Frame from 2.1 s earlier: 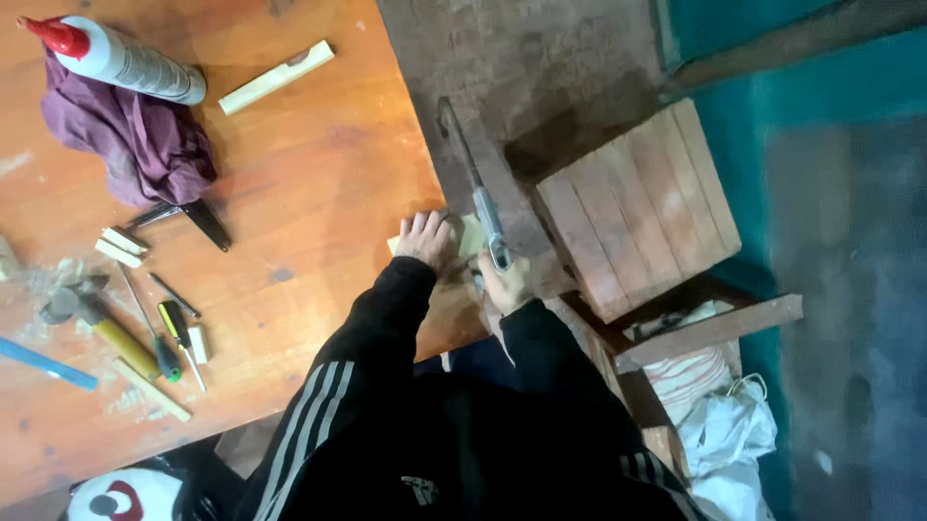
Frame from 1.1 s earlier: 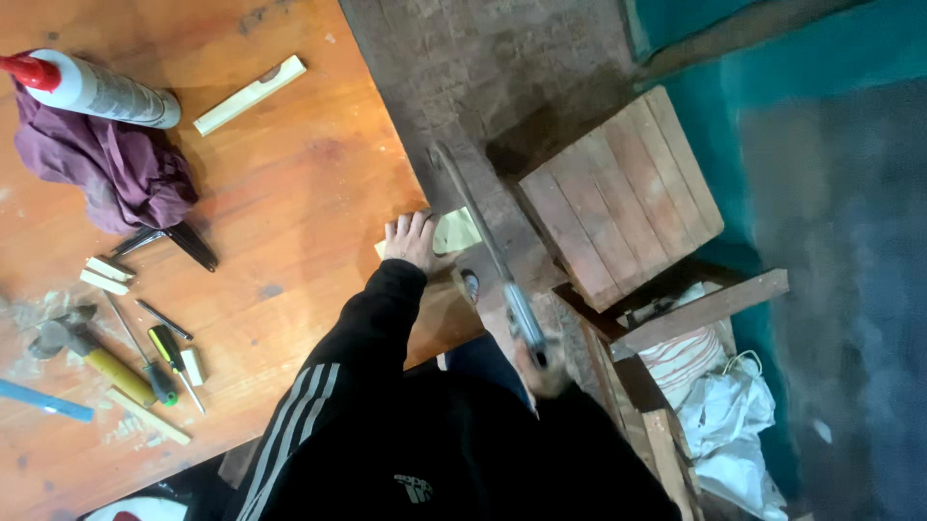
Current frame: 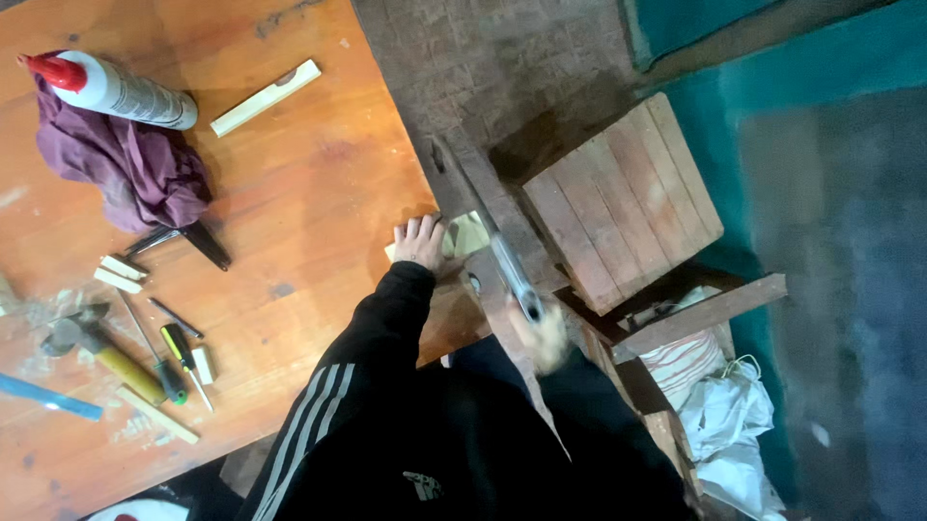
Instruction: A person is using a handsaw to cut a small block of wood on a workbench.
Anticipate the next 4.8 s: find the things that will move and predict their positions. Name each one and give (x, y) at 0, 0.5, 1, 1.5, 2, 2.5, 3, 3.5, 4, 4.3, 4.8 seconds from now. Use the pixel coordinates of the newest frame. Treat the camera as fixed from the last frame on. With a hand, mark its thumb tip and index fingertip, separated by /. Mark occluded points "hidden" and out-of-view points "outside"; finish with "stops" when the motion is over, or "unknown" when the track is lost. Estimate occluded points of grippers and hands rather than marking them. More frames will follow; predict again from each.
metal hacksaw: (488, 229) (480, 202) (492, 207) (485, 222) (483, 213) (477, 222) (503, 256) (492, 245) (499, 264) stops
left hand: (445, 238)/(442, 232) (457, 254)/(445, 233) (463, 258)/(442, 234) (458, 270)/(443, 240) (459, 260)/(445, 231) stops
right hand: (505, 297)/(523, 309) (494, 270)/(497, 287) (497, 288)/(506, 299) (482, 298)/(489, 319) (496, 297)/(497, 317) (500, 318)/(511, 336) (522, 350)/(529, 361) (514, 345)/(511, 351) (525, 361)/(522, 366) (520, 368)/(521, 374) (519, 357)/(521, 367)

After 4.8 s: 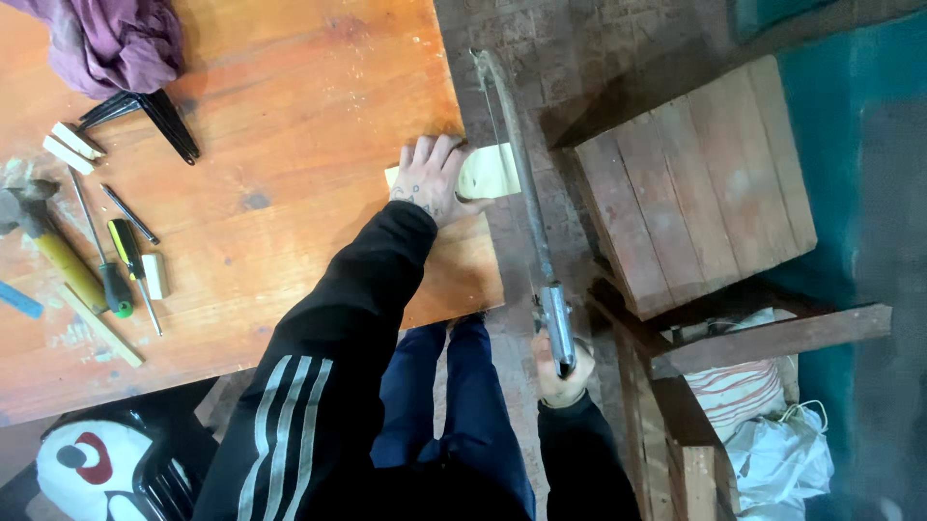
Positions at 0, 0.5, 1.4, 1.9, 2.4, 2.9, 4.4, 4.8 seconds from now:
metal hacksaw: (532, 211) (526, 198) (528, 177) (532, 180) (530, 163) (525, 153) (536, 199) (525, 151)
right hand: (536, 334)/(537, 348) (525, 323)/(529, 333) (531, 312)/(536, 321) (537, 297)/(540, 313) (537, 287)/(537, 311) (534, 285)/(529, 304) (541, 323)/(537, 336) (530, 280)/(526, 292)

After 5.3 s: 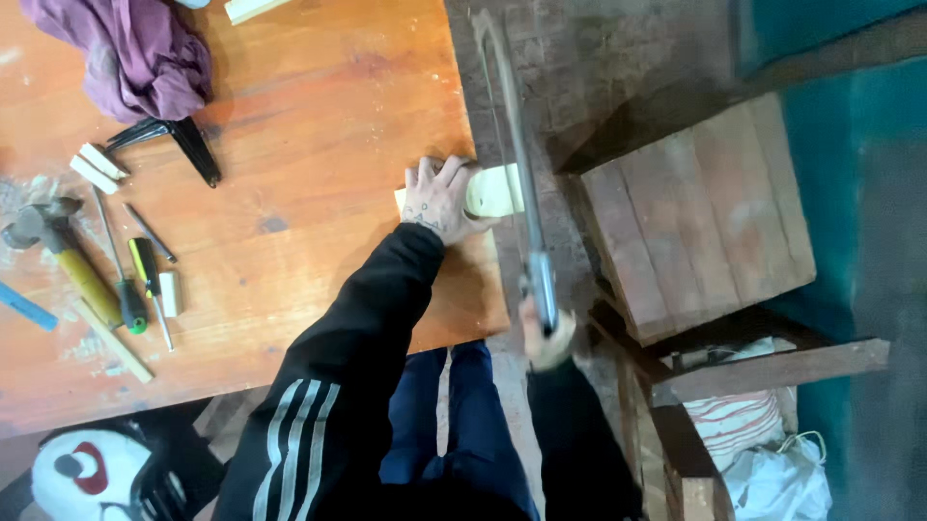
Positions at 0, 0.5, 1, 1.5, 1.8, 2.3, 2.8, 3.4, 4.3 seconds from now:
metal hacksaw: (523, 174) (521, 153) (516, 143) (515, 150) (530, 231) (534, 205) (529, 183) (544, 243) (618, 129)
right hand: (525, 310)/(531, 312) (529, 281)/(528, 304) (518, 273)/(545, 269) (524, 283)/(524, 294) (525, 293)/(525, 304) (527, 318)/(554, 323) (523, 281)/(535, 285) (542, 320)/(551, 325) (624, 282)/(598, 258)

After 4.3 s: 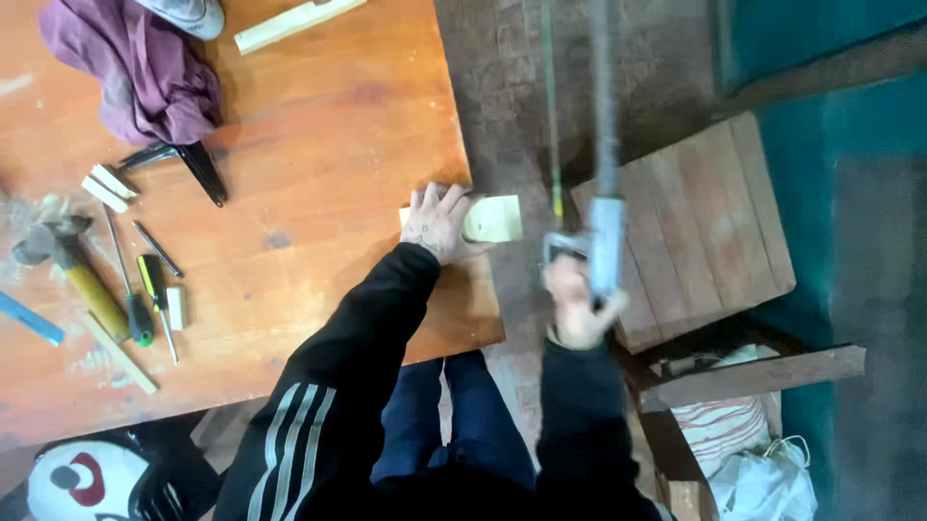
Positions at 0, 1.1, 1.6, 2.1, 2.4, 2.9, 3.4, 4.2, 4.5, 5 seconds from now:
metal hacksaw: (603, 152) (562, 279) (540, 277) (538, 279) (540, 278) (537, 268) (529, 284) (498, 199) (507, 208) (498, 192)
right hand: (611, 294)/(586, 271) (566, 401)/(561, 406) (550, 390)/(552, 398) (532, 400)/(545, 405) (529, 398)/(563, 404) (528, 361)/(544, 376) (556, 372)/(570, 380) (502, 295)/(523, 296) (512, 299)/(537, 303) (502, 277)/(533, 279)

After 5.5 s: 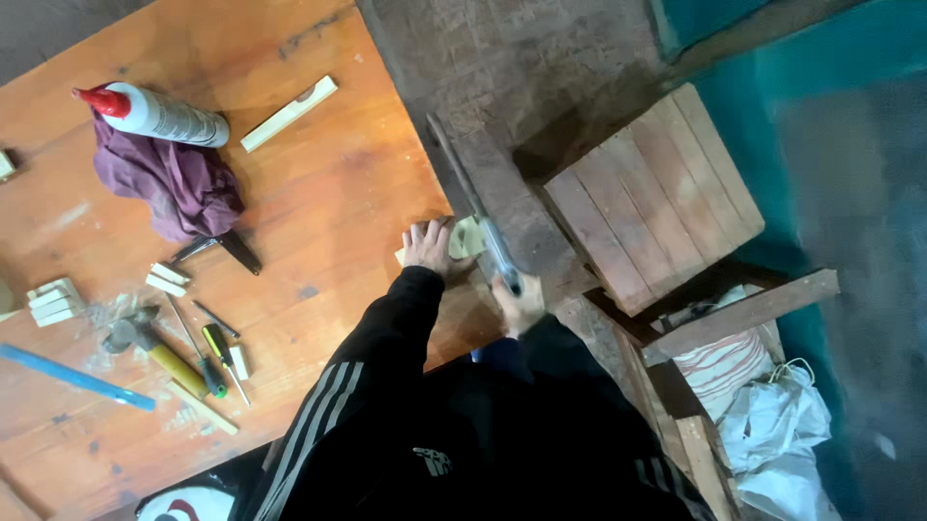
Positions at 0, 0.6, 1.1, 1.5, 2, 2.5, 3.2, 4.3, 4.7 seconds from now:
metal hacksaw: (478, 207) (479, 221) (499, 239) (496, 238) (474, 192) (523, 283) (520, 261) (498, 211) (496, 220)
left hand: (473, 256)/(453, 220) (471, 256)/(453, 219) (472, 254)/(451, 221) (470, 252)/(451, 214) (463, 244)/(453, 219) (478, 251)/(451, 209) (473, 252)/(447, 225) (457, 235)/(453, 232) (468, 247)/(446, 228)
right hand: (495, 284)/(514, 279) (501, 290)/(514, 302) (511, 313)/(513, 310) (509, 316)/(528, 324) (496, 257)/(504, 276) (545, 359)/(544, 375) (538, 345)/(558, 341) (509, 273)/(528, 277) (525, 306)/(538, 304)

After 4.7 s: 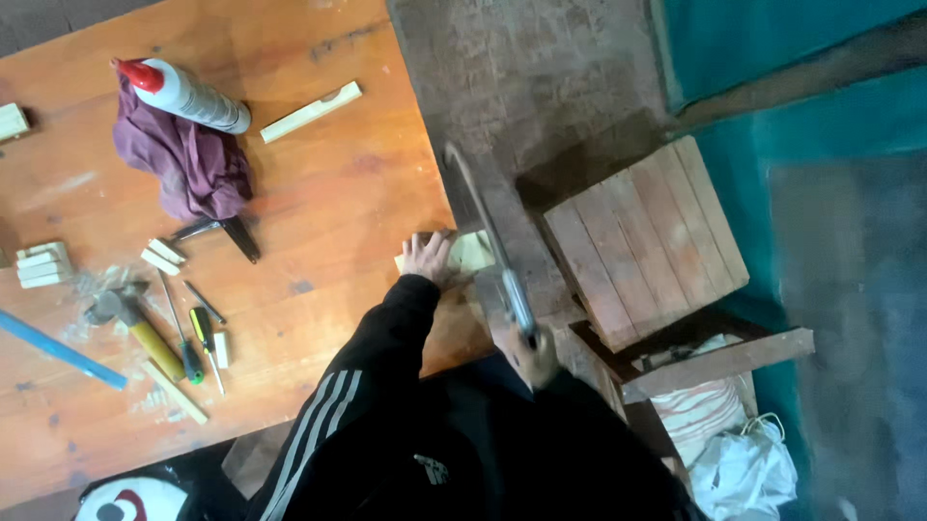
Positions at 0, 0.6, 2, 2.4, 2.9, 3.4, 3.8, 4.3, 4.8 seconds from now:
metal hacksaw: (495, 246) (474, 196) (516, 288) (483, 197) (484, 209) (487, 233) (500, 264) (539, 287) (539, 305)
flat pale wood block: (446, 256) (444, 255) (449, 259) (444, 261) (446, 267) (454, 273) (454, 297) (457, 298) (452, 261)
left hand: (465, 269)/(447, 248) (455, 268)/(449, 249) (454, 258)/(450, 254) (451, 254)/(450, 251) (458, 292)/(450, 245) (455, 283)/(453, 266) (458, 301)/(457, 297) (465, 301)/(456, 293) (459, 271)/(450, 240)
right hand: (514, 334)/(527, 332) (484, 270)/(490, 277) (511, 327)/(527, 327) (479, 254)/(490, 260) (489, 273)/(493, 291) (496, 311)/(502, 311) (515, 349)/(518, 348) (546, 366)/(550, 378) (542, 391)/(543, 415)

